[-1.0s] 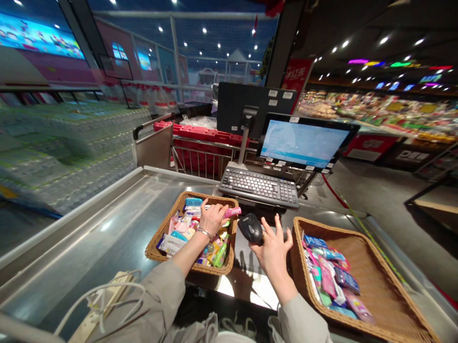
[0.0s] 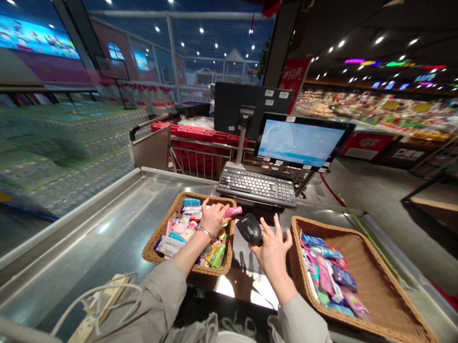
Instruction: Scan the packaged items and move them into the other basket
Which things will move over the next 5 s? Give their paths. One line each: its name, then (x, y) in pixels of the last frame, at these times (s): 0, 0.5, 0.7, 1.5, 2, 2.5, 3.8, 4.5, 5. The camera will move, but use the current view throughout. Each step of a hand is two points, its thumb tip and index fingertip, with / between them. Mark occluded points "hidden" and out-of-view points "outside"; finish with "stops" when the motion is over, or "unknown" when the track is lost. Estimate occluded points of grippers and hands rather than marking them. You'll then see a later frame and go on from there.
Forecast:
black barcode scanner: (249, 229) (259, 230) (266, 230) (305, 242) (338, 255) (370, 274) (305, 234) (271, 223) (264, 220)
long pink packet: (229, 212) (236, 212) (241, 212) (267, 218) (289, 230) (307, 252) hidden (318, 257) (318, 257)
left hand: (231, 216)/(230, 206) (237, 216)/(238, 207) (243, 217)/(244, 207) (270, 222)/(273, 213) (295, 232)/(301, 225) (319, 251)/(326, 248) (259, 223)/(265, 212) (213, 215)/(218, 205) (190, 209)/(190, 200)
right hand: (255, 239)/(255, 237) (265, 241)/(265, 235) (272, 242)/(272, 236) (304, 250)/(310, 251) (338, 264)/(342, 265) (367, 279)/(370, 287) (301, 240)/(307, 242) (269, 230)/(274, 232) (263, 227)/(267, 228)

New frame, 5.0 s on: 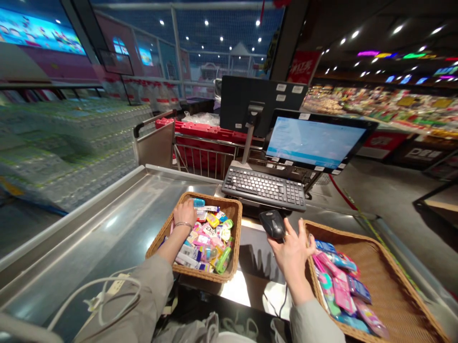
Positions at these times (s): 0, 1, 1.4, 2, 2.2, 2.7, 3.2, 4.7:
black barcode scanner: (273, 225) (269, 222) (269, 222) (272, 225) (273, 228) (276, 232) (277, 237) (278, 240)
light blue packet: (198, 203) (199, 205) (203, 206) (220, 206) (228, 208) (245, 211) (258, 214) (264, 215)
left hand: (195, 209)/(194, 200) (194, 207)/(193, 203) (200, 207)/(200, 204) (212, 208)/(217, 202) (220, 209)/(225, 204) (238, 213)/(244, 207) (251, 216)/(256, 210) (258, 217)/(262, 212)
right hand: (272, 233)/(276, 234) (267, 228)/(273, 231) (268, 229)/(273, 233) (271, 233)/(276, 233) (273, 234)/(277, 234) (277, 241)/(279, 242) (279, 247)/(281, 246) (283, 252)/(282, 248)

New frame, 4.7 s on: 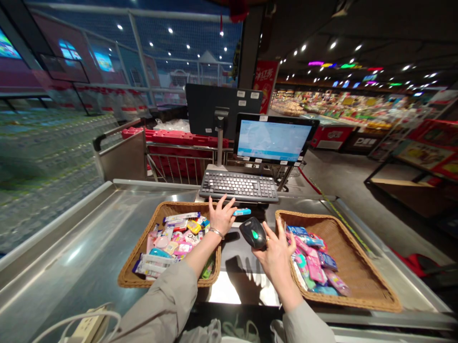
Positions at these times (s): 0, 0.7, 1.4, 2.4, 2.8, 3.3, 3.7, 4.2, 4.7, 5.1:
black barcode scanner: (253, 233) (262, 233) (288, 238) (335, 254) (346, 261) (331, 250) (303, 237) (272, 229) (252, 227) (245, 229)
light blue packet: (242, 212) (249, 214) (268, 219) (295, 238) (299, 232) (308, 247) (316, 261) (329, 282) stops
left hand: (236, 215)/(239, 210) (244, 216)/(246, 212) (265, 221)/(267, 216) (294, 236)/(301, 232) (303, 240)/(314, 232) (297, 239)/(299, 220) (275, 233)/(274, 213) (239, 229)/(235, 211) (205, 227)/(201, 213) (186, 224)/(184, 213)
right hand: (259, 243)/(257, 239) (267, 243)/(267, 238) (287, 246)/(291, 245) (334, 261)/(337, 263) (344, 266)/(348, 266) (327, 255)/(331, 257) (301, 242)/(307, 242) (271, 236)/(275, 235) (252, 236)/(256, 235) (246, 237)/(249, 235)

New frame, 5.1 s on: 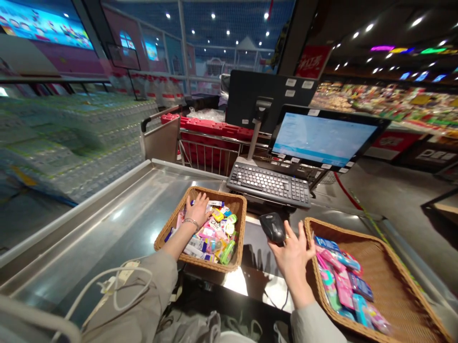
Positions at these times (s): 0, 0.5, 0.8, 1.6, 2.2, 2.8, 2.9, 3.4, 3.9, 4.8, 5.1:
black barcode scanner: (273, 228) (270, 227) (268, 227) (272, 227) (276, 231) (277, 232) (277, 232) (278, 234) (280, 235) (318, 246) (336, 254)
long white and navy packet: (212, 204) (211, 203) (213, 205) (221, 207) (246, 207) (258, 208) (259, 209) (263, 209) (267, 210) (292, 219) (303, 226)
left hand: (212, 209)/(210, 199) (210, 208)/(207, 203) (209, 209)/(206, 208) (213, 207)/(216, 205) (236, 209)/(240, 202) (248, 210)/(251, 204) (249, 210)/(253, 204) (253, 210)/(257, 204) (256, 210)/(261, 205) (281, 216)/(287, 212) (294, 220)/(299, 218)
right hand: (273, 236)/(276, 235) (269, 234)/(273, 234) (268, 234)/(271, 235) (272, 236)/(276, 236) (278, 240)/(280, 239) (279, 242)/(280, 239) (279, 243)/(280, 239) (281, 244)/(281, 242) (283, 246)/(282, 244) (317, 252)/(321, 256) (334, 261)/(338, 265)

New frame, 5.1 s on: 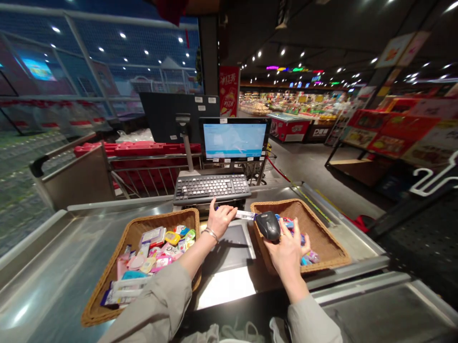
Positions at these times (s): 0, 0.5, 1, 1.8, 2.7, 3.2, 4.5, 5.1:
black barcode scanner: (268, 227) (287, 229) (305, 234) (281, 223) (231, 222) (223, 224) stops
long white and navy packet: (244, 215) (259, 224) (273, 233) (265, 240) stops
left hand: (235, 214)/(239, 210) (251, 216)/(256, 216) (268, 223)/(274, 225) (251, 228)/(254, 211) (185, 236)/(186, 222) (160, 248)/(163, 236) (171, 262)/(170, 255) (169, 251)/(172, 234)
right hand: (267, 233)/(271, 234) (284, 234)/(289, 232) (301, 237)/(305, 239) (278, 228)/(283, 226) (230, 229)/(234, 224) (222, 230)/(226, 225) stops

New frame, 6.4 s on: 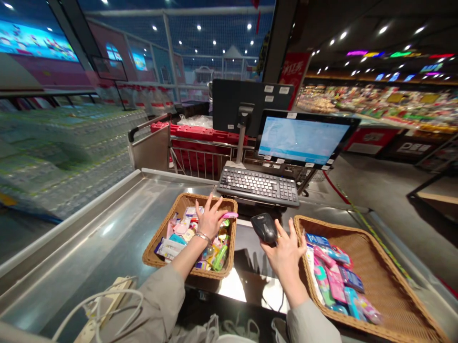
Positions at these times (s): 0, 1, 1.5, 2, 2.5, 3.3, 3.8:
black barcode scanner: (264, 229) (266, 236) (272, 236) (291, 239) (314, 248) (352, 261) (371, 270)
small pink pouch: (230, 215) (249, 215) (254, 216) (269, 219) (290, 226) (319, 236) (335, 246)
left hand: (225, 217)/(228, 213) (242, 216)/(245, 212) (247, 217)/(249, 212) (258, 219)/(261, 215) (276, 225)/(279, 220) (302, 235)/(306, 230) (317, 244)/(320, 239)
right hand: (266, 237)/(267, 236) (270, 246)/(268, 238) (276, 248)/(275, 242) (292, 249)/(293, 244) (313, 254)/(317, 255) (346, 265)/(355, 263) (363, 272)/(373, 271)

